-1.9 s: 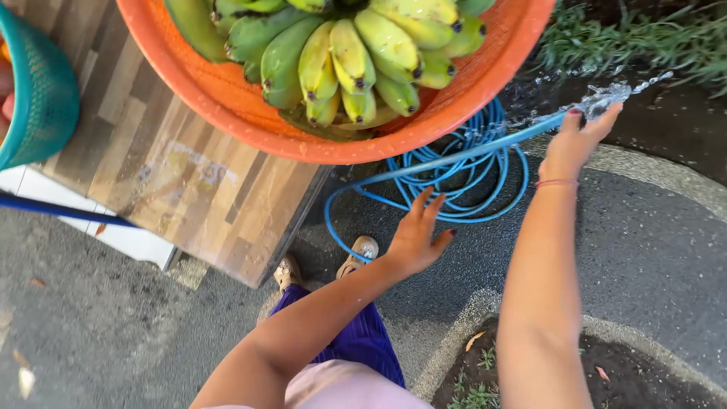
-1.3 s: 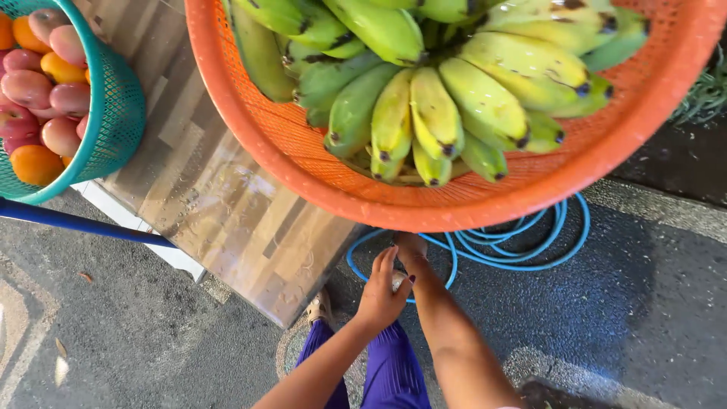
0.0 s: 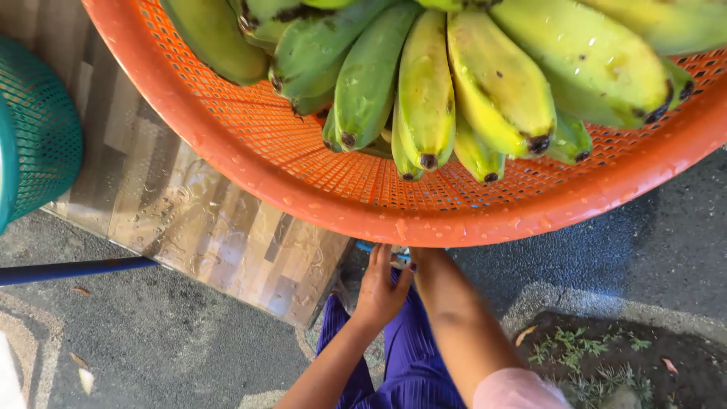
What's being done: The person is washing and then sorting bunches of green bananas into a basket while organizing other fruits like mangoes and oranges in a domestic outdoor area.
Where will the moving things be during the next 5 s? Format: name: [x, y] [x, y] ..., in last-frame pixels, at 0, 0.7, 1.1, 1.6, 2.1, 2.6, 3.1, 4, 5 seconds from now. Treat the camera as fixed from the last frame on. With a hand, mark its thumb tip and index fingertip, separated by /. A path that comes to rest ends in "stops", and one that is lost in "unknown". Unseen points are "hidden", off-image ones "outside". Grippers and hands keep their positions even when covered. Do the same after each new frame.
blue garden hose: [386, 251] [491, 224] stops
small bunch of long curved green bananas: [359, 49] [359, 49] [359, 49] [359, 49] [359, 49] [315, 76] [311, 54] [320, 41] [220, 35]
dark tie string: hidden hidden hidden hidden outside outside outside outside [465, 66]
left hand: [410, 269]/[389, 235] [405, 295]/[384, 259] [410, 319]/[398, 281] [369, 325]/[356, 285] [325, 280]/[290, 241] [334, 118]/[228, 102] [299, 117]/[213, 102] [332, 139]/[266, 130] [401, 113]/[263, 40]
right hand: [416, 213]/[420, 206] [528, 203]/[538, 195] [443, 209]/[467, 181] [431, 183]/[439, 161] [523, 151]/[582, 110] [373, 222]/[368, 150] outside outside outside

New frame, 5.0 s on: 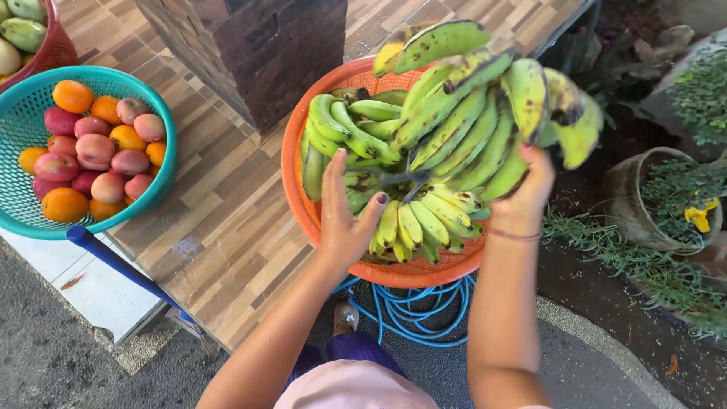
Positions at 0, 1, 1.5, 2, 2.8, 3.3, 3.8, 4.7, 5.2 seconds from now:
large green banana bunch with thick dark stalk: [483, 111] [424, 179] [417, 189] [423, 182] [425, 185] [429, 184] [425, 184] [414, 188] [414, 192]
dark tie string: [404, 180] [468, 187] [463, 198] [467, 189] [470, 193] [469, 189] [467, 184] [458, 202] [426, 206]
left hand: [380, 196]/[338, 151] [414, 284]/[406, 248] [349, 248]/[337, 226] [350, 235]/[347, 215] [360, 236]/[351, 219] [371, 229]/[364, 215] [374, 229]/[372, 218] [373, 232]/[352, 200] [396, 225]/[357, 176]
right hand: [524, 146]/[522, 108] [427, 223]/[391, 214] [416, 225]/[368, 227] [425, 226]/[365, 221] [416, 266]/[396, 251] [406, 247]/[421, 241] [409, 249]/[421, 241] [450, 240]/[458, 234] [428, 215]/[438, 211]

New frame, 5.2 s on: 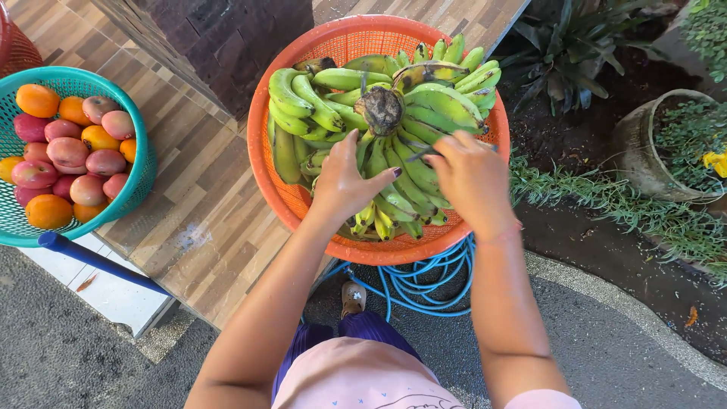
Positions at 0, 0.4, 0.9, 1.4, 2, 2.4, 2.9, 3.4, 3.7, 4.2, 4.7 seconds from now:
large green banana bunch with thick dark stalk: [411, 136] [413, 133] [413, 134] [407, 131] [385, 124] [367, 130] [361, 143] [350, 147] [346, 148] [303, 146] [306, 142]
dark tie string: [425, 152] [564, 179] hidden hidden hidden hidden hidden hidden hidden hidden hidden
left hand: [396, 175]/[351, 129] [385, 171]/[354, 130] [389, 171]/[349, 138] [377, 167]/[361, 142] [352, 193]/[326, 146] [338, 199]/[308, 157] [335, 206]/[312, 175] [325, 208]/[310, 177] [329, 209]/[312, 179] [300, 206]/[296, 173] [299, 202]/[293, 173]
right hand: [428, 159]/[437, 154] [632, 218]/[632, 216] [545, 199]/[563, 184] [452, 156]/[463, 141] [436, 170]/[446, 142] [411, 163]/[420, 143] [393, 185]/[403, 164] [415, 197]/[421, 167] [392, 214]/[401, 181] [406, 214]/[416, 184] [421, 213]/[423, 199]

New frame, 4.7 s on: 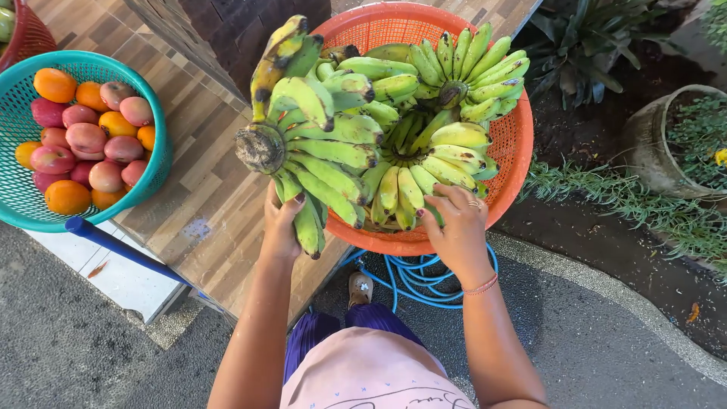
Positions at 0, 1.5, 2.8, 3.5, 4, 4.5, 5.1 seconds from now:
orange plastic basket: [404, 128] [404, 128] [404, 128] [397, 158] [403, 180] [328, 227] [241, 244]
large green banana bunch with thick dark stalk: [311, 136] [371, 139] [427, 136] [434, 149] [441, 163] [342, 226] [201, 289]
small bunch of long curved green bananas: [369, 82] [369, 82] [369, 82] [369, 82] [336, 141] [266, 168] [192, 157]
left hand: [299, 197]/[295, 167] [331, 197]/[311, 171] [356, 165]/[365, 166] [335, 248]/[341, 247] [331, 247]/[337, 252] [239, 277]/[244, 280] [192, 309]/[158, 298]
right hand: [424, 213]/[426, 199] [413, 206]/[416, 190] [455, 199]/[460, 188] [534, 189]/[530, 192] [526, 219]/[525, 226] [448, 282]/[450, 295] [406, 273]/[418, 276]

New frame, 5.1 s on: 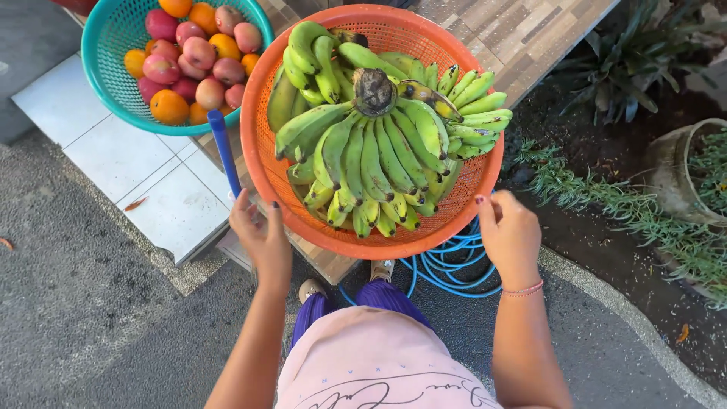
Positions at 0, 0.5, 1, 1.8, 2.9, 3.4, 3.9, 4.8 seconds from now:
orange plastic basket: [373, 132] [373, 132] [373, 132] [373, 132] [373, 132] [373, 132] [373, 132] [364, 167]
large green banana bunch with thick dark stalk: [373, 134] [373, 134] [373, 134] [374, 110] [359, 123] [365, 162] stops
small bunch of long curved green bananas: [323, 62] [323, 62] [323, 62] [323, 62] [323, 62] [323, 62] [323, 62] [308, 87]
left hand: [273, 207]/[245, 191] [351, 207]/[313, 180] [324, 200]/[269, 183] [437, 145]/[350, 85] [426, 143]/[339, 95] [324, 173]/[244, 148] [258, 209]/[240, 199] [257, 238]/[257, 228]
right hand: [477, 201]/[485, 208] [390, 191]/[399, 171] [452, 101]/[447, 96] [405, 105]/[410, 89] [403, 97]/[402, 85] [508, 88]/[511, 65] [497, 122]/[486, 125] [500, 141]/[498, 135]

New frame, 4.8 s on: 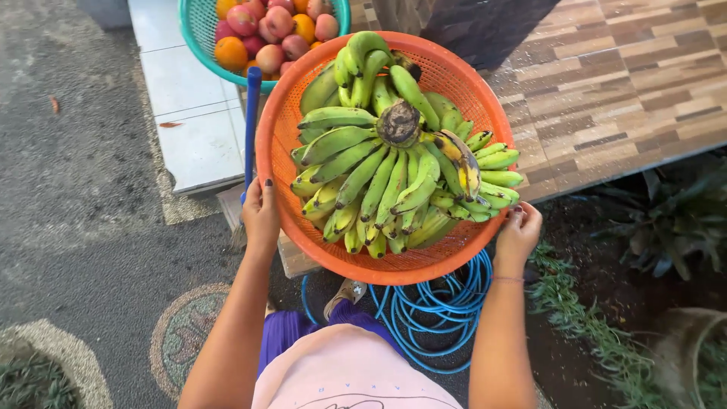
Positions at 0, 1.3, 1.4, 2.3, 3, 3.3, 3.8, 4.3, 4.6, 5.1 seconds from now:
orange plastic basket: [384, 157] [259, 117] [259, 117] [259, 117] [346, 104] [352, 90] [336, 127] [324, 158] [308, 171] [311, 173]
large green banana bunch with thick dark stalk: [389, 159] [235, 102] [235, 102] [235, 102] [343, 109] [347, 90] [327, 134] [320, 180] [309, 200] [315, 205]
small bunch of long curved green bananas: [373, 73] [192, 22] [192, 22] [192, 22] [325, 26] [335, 15] [320, 42] [304, 82] [295, 106] [296, 114]
left hand: [269, 181]/[274, 174] [157, 224]/[143, 206] [148, 216]/[137, 196] [219, 176]/[224, 151] [288, 134]/[287, 115] [289, 137]/[286, 106] [271, 184]/[275, 154] [288, 138]/[296, 136] [287, 150]/[302, 131] [278, 163]/[297, 136]
right hand: [520, 209]/[520, 204] [200, 195]/[206, 172] [208, 201]/[215, 180] [302, 265]/[318, 261] [459, 251]/[460, 262] [443, 250]/[455, 248] [428, 304]/[439, 303] [472, 328]/[459, 332] [487, 307]/[483, 296] [499, 295]/[492, 285]

